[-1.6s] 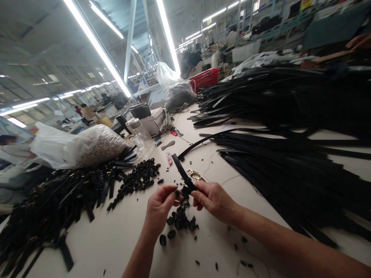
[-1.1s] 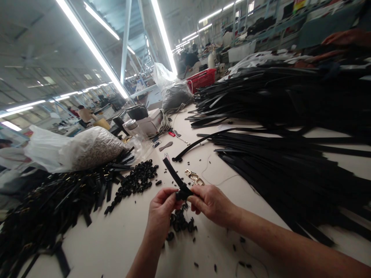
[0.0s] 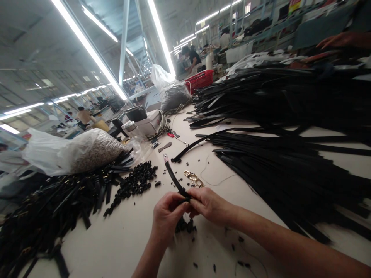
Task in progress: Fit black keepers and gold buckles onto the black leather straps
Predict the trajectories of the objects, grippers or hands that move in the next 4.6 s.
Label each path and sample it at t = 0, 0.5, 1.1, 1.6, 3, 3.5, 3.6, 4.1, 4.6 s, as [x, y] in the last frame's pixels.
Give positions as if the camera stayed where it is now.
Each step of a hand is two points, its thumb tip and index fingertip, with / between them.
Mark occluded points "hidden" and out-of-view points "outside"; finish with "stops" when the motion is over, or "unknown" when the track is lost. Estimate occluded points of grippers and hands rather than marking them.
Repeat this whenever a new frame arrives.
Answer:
black leather strap: [176, 182] [171, 189] [165, 202] [166, 197] hidden hidden hidden hidden hidden
black keeper loop: [187, 198] [183, 199] [184, 206] [183, 199] hidden hidden hidden hidden hidden
left hand: [187, 202]/[184, 201] [181, 201]/[179, 193] [182, 208]/[179, 201] [188, 202]/[181, 195] [98, 180]/[98, 178] [144, 194]/[142, 186] [152, 196]/[152, 188] [156, 196]/[158, 190] [163, 197]/[166, 190]
right hand: [190, 202]/[187, 207] [187, 204]/[187, 208] [190, 211]/[189, 215] [189, 203]/[191, 208] [194, 186]/[193, 184] [222, 155]/[220, 155] [233, 150]/[233, 148] [229, 148]/[228, 147] [202, 169]/[198, 169]

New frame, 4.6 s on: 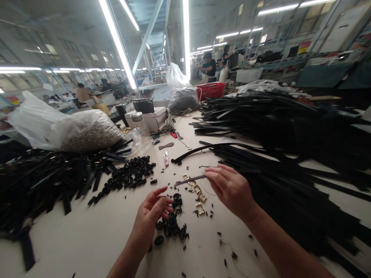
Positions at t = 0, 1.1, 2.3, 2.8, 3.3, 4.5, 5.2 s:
black leather strap: [198, 178] [187, 205] [193, 205] [193, 210] [214, 195] [214, 195] [208, 202]
black keeper loop: hidden hidden hidden hidden hidden [175, 196] [179, 202]
left hand: [164, 197]/[165, 189] [170, 201]/[166, 187] [173, 208]/[173, 221] [179, 209]/[179, 222] [156, 194]/[158, 196] [177, 199]/[177, 199] [181, 201]/[176, 196]
right hand: [209, 177]/[205, 176] [185, 211]/[182, 203] [192, 204]/[193, 208] [184, 213]/[181, 209] [195, 193]/[199, 199] [193, 194]/[195, 196] [188, 203]/[192, 207]

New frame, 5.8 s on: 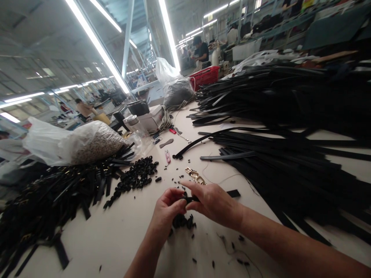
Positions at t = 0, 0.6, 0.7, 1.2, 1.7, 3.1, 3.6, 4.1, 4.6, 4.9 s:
black leather strap: [210, 197] [205, 193] [204, 187] [211, 174] [213, 176] [200, 187] [199, 196] [199, 192] [198, 197] [196, 197]
gold buckle: hidden hidden hidden hidden hidden [174, 190] [177, 192] [187, 194] [183, 197] [187, 197]
black keeper loop: [187, 199] [185, 197] [188, 189] hidden hidden hidden hidden hidden hidden hidden
left hand: [186, 200]/[183, 195] [181, 195]/[173, 180] [175, 192]/[170, 180] [177, 199]/[176, 201] [203, 200]/[204, 196] [174, 189]/[169, 186] [174, 188]/[170, 186] [183, 194]/[179, 185] [179, 193]/[176, 189] [185, 195]/[180, 191]
right hand: [185, 206]/[180, 186] [193, 196]/[197, 195] [195, 188]/[198, 189] [201, 173]/[206, 175] [201, 173]/[204, 176] [193, 190]/[192, 192] [190, 199]/[188, 202] [191, 195]/[189, 197] [191, 201]/[194, 208] [189, 201]/[196, 208]

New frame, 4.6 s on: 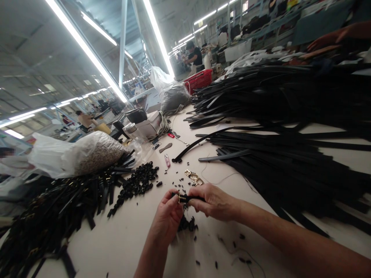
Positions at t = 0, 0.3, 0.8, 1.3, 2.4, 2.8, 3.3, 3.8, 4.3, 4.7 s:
black leather strap: [197, 198] [195, 199] [196, 200] [196, 197] [194, 193] [194, 199] [196, 195] [186, 179] [186, 162] [185, 165]
gold buckle: [182, 199] [186, 199] [188, 199] [182, 198] [190, 191] [188, 199] [190, 202] [188, 197] [189, 176] [191, 175]
left hand: [178, 196]/[176, 192] [184, 197]/[180, 194] [189, 202]/[184, 200] [181, 196]/[179, 197] [185, 198]/[185, 191] [186, 202]/[183, 193] [190, 203]/[188, 206] [188, 199]/[189, 199] [160, 191]/[160, 190] [182, 198]/[182, 199]
right hand: [190, 203]/[194, 210] [188, 203]/[195, 210] [188, 204]/[196, 211] [193, 200]/[194, 204] [193, 195]/[200, 201] [192, 201]/[200, 206] [194, 183]/[197, 187] [184, 197]/[184, 197] [189, 186]/[188, 186] [191, 184]/[195, 187]

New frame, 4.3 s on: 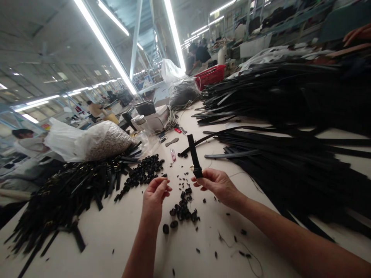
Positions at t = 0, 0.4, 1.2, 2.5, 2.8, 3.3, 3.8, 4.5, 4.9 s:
black leather strap: [194, 157] [193, 160] [188, 169] [184, 175] [182, 176] [185, 175] [189, 176] [186, 175] [183, 176]
black keeper loop: hidden hidden [184, 186] [190, 187] [189, 189] [193, 187] stops
left hand: [167, 181]/[166, 181] [186, 191]/[187, 192] [185, 184]/[184, 188] [189, 188]/[186, 185] [187, 187]/[187, 185] [192, 190]/[190, 187] [192, 190]/[189, 186] [193, 191]/[190, 190] [194, 192]/[192, 190]
right hand: [196, 179]/[194, 180] [197, 178]/[201, 182] [194, 185]/[197, 189] [197, 191]/[199, 195] stops

